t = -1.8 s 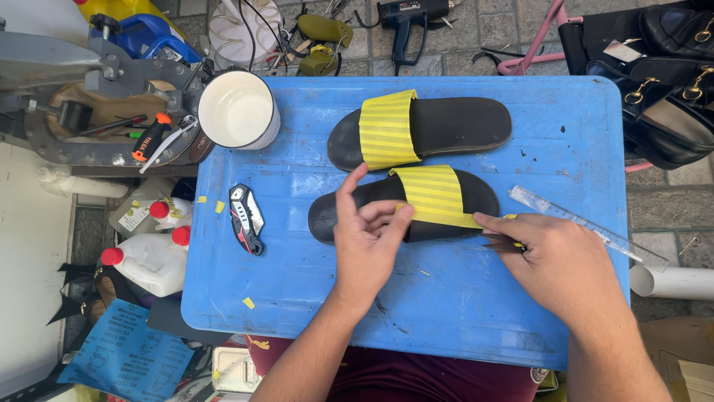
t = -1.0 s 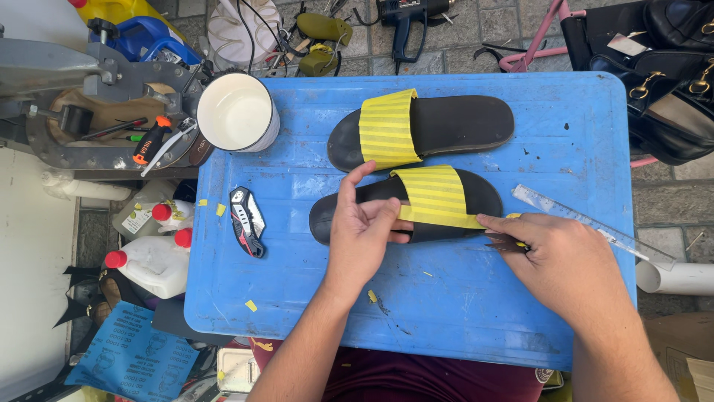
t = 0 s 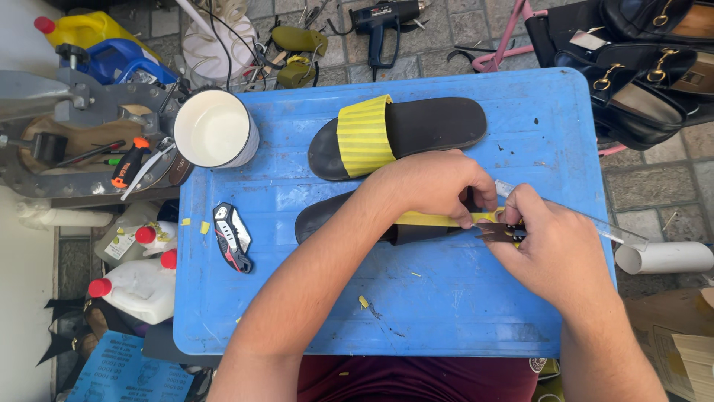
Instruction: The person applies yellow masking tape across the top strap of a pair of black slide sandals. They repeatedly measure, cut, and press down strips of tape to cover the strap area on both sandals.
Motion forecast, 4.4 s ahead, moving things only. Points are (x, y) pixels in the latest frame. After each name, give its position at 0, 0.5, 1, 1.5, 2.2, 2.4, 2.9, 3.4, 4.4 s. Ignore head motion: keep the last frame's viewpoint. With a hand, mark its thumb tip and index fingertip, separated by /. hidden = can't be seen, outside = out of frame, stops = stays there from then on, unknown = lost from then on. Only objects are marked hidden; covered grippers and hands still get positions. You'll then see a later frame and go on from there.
black slide sandal with yellow-taped strap: (399, 221) (399, 221) (399, 221) (399, 221) (399, 221) (399, 221) (399, 221) (399, 221) (391, 208)
roll of yellow masking tape: (508, 221) (533, 229) (532, 231) (534, 230) (536, 228) (532, 221) (359, 172) (268, 190) (270, 193)
black thread snips: (500, 232) (548, 290) (458, 272) (459, 264) (457, 262) (456, 270) (476, 276) (485, 207) (471, 210)
left hand: (472, 226)/(497, 207) (481, 233)/(503, 218) (482, 230)/(504, 219) (485, 230)/(503, 217) (485, 226)/(503, 214) (493, 219)/(514, 205) (333, 213)/(333, 194) (301, 215)/(294, 193) (385, 218)/(390, 216)
right hand: (490, 237)/(515, 218) (518, 260)/(547, 266) (465, 265)/(455, 250) (465, 250)/(449, 239) (462, 248)/(453, 237) (461, 257)/(453, 242) (448, 263)/(451, 258) (452, 214)/(450, 197) (438, 216)/(445, 202)

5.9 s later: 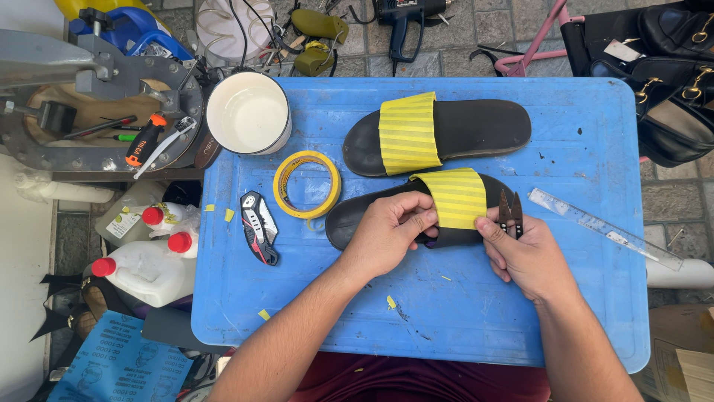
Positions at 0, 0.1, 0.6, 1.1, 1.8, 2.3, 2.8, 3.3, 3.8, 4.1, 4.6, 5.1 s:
black slide sandal with yellow-taped strap: (430, 207) (430, 206) (429, 206) (430, 207) (442, 202) (444, 208) (444, 203) (445, 198) (444, 214) (447, 214) (402, 209) (402, 209)
roll of yellow masking tape: (307, 184) (307, 184) (307, 184) (307, 184) (307, 184) (307, 184) (307, 184) (307, 184) (307, 184) (307, 184) (308, 185) (423, 231)
black thread snips: (510, 213) (510, 215) (514, 216) (519, 215) (559, 239) (545, 241) (539, 240) (537, 238) (552, 224) (535, 222) (572, 214) (529, 248)
left hand: (435, 213)/(441, 215) (437, 215)/(442, 216) (426, 205)/(440, 209) (461, 214)/(449, 227) (468, 264)/(467, 240) (467, 247)/(468, 231) (466, 243)/(465, 219) (469, 247)/(454, 227) (491, 269)/(479, 240) (482, 268)/(475, 224) (336, 217)/(322, 205) (394, 273)/(394, 250)
right hand: (481, 219)/(476, 224) (481, 219)/(475, 224) (486, 220)/(478, 225) (479, 224)/(476, 223) (499, 247)/(505, 221) (503, 234)/(500, 224) (506, 225)/(500, 219) (508, 220)/(507, 221) (525, 217)/(516, 215) (514, 218)/(506, 214) (543, 203)/(533, 191) (489, 256)/(502, 207)

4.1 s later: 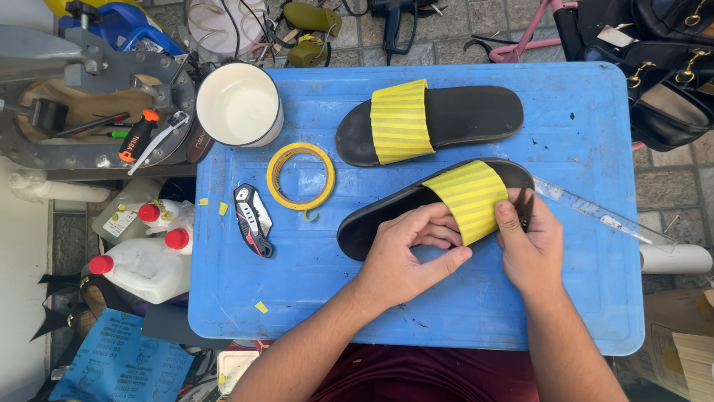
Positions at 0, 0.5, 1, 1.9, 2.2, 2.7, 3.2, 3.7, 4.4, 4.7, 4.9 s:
black slide sandal with yellow-taped strap: (437, 203) (393, 200) stops
roll of yellow masking tape: (300, 175) (297, 177) (411, 219) (496, 247) (491, 253) (501, 251) (518, 242) (513, 237) (509, 236) (502, 236) (502, 238)
black thread snips: (523, 208) (559, 199) (516, 232) (563, 251) (559, 254) (572, 266) (576, 277) (559, 270) (550, 267) (533, 266) (532, 266)
left hand: (469, 253)/(463, 209) (325, 207)/(311, 195) (381, 259)/(381, 236) (428, 275)/(422, 245) (420, 253)/(418, 238) (409, 231)/(377, 215) (401, 219)/(366, 213) (400, 218)/(364, 211) (397, 216)/(365, 214) (404, 219)/(379, 208) (407, 217)/(381, 203)
right hand: (503, 204)/(495, 201) (531, 189)/(521, 177) (477, 242)/(489, 193) (535, 254)/(530, 236) (529, 258)/(531, 238) (542, 280)/(545, 249) (521, 266)/(533, 238) (510, 258)/(522, 236) (503, 256)/(518, 238) (496, 254)/(507, 238) (495, 256)/(506, 240)

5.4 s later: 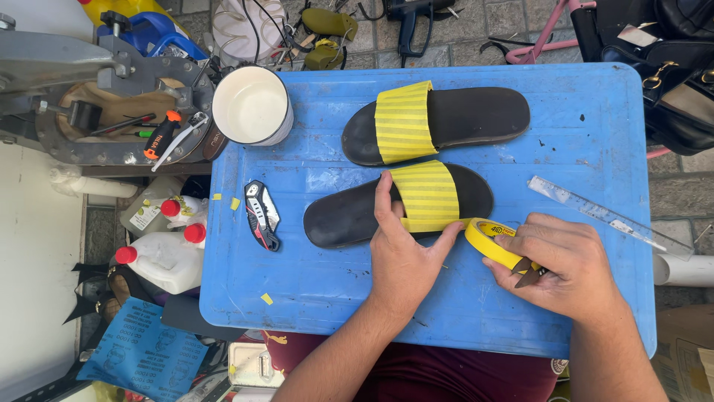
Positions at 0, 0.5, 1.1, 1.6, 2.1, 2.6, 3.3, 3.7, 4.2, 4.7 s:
roll of yellow masking tape: (500, 245) (503, 243) (507, 243) (506, 242) (508, 243) (510, 241) (516, 243) stops
black thread snips: (529, 274) (532, 273) (543, 275) (543, 273) (545, 274) (548, 272) (532, 332) (451, 277) (452, 265) (455, 266)
left hand: (459, 224)/(385, 171) (414, 223)/(369, 173) (435, 218)/(372, 162) (439, 225)/(367, 163) (436, 215)/(376, 161) (450, 228)/(462, 189) (486, 251)/(497, 237) (484, 247)/(497, 232) stops
right hand: (492, 262)/(505, 246) (496, 260)/(507, 245) (497, 261)/(511, 241) (497, 259)/(509, 240) (499, 260)/(513, 243) (500, 260)/(515, 240) (490, 305)/(523, 284) (457, 266)/(446, 260) (459, 250)/(447, 238) (460, 248)/(447, 240)

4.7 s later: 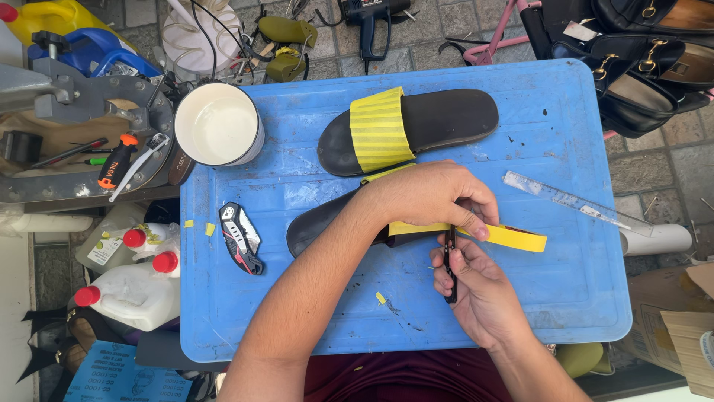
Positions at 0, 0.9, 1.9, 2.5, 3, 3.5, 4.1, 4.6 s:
roll of yellow masking tape: (511, 237) (512, 233) (528, 204) (268, 193) stops
black thread snips: (451, 266) (450, 266) (450, 274) (484, 229) (478, 216) (484, 208) (478, 206) (492, 209)
left hand: (484, 243)/(491, 225) (485, 239)/(490, 224) (494, 219)/(503, 202) (293, 214)/(280, 208) (413, 252)/(376, 215) (406, 230)/(387, 229) (405, 228)/(388, 225) (405, 226)/(392, 221)
right hand: (454, 248)/(439, 241) (454, 251)/(440, 242) (453, 265)/(440, 254) (448, 241)/(453, 218) (445, 228)/(443, 215) (447, 224)/(449, 213) (442, 221)/(446, 215) (455, 217)/(450, 209)

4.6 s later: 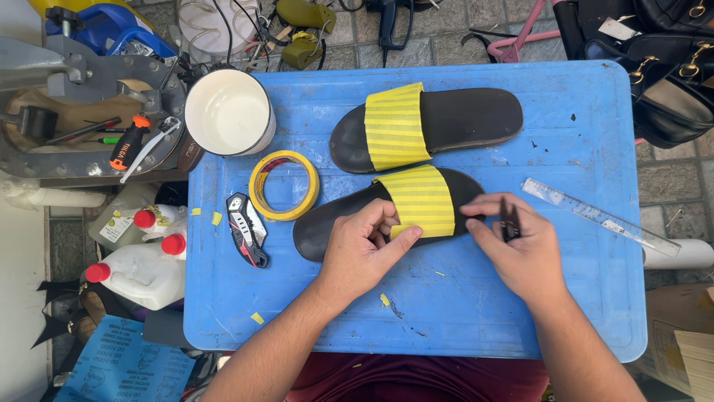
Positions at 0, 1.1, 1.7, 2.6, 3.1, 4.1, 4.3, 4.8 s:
black slide sandal with yellow-taped strap: (395, 209) (397, 210) (399, 209) (401, 210) (396, 214) (453, 189) (454, 196) (445, 225)
black thread snips: (510, 220) (486, 236) (492, 228) (491, 231) (493, 233) (543, 219) (508, 247) (520, 223)
left hand: (417, 232)/(403, 225) (413, 238)/(402, 229) (398, 226)/(405, 227) (401, 228)/(402, 222) (415, 242)/(403, 244) (415, 184)/(420, 206) (398, 212)/(422, 208) (414, 276)/(443, 268)
right hand: (470, 225)/(466, 216) (457, 234)/(448, 232) (462, 225)/(452, 228) (460, 227)/(450, 231) (462, 234)/(455, 228) (517, 242)/(536, 156) (477, 299)/(490, 185) (488, 290)/(493, 262)

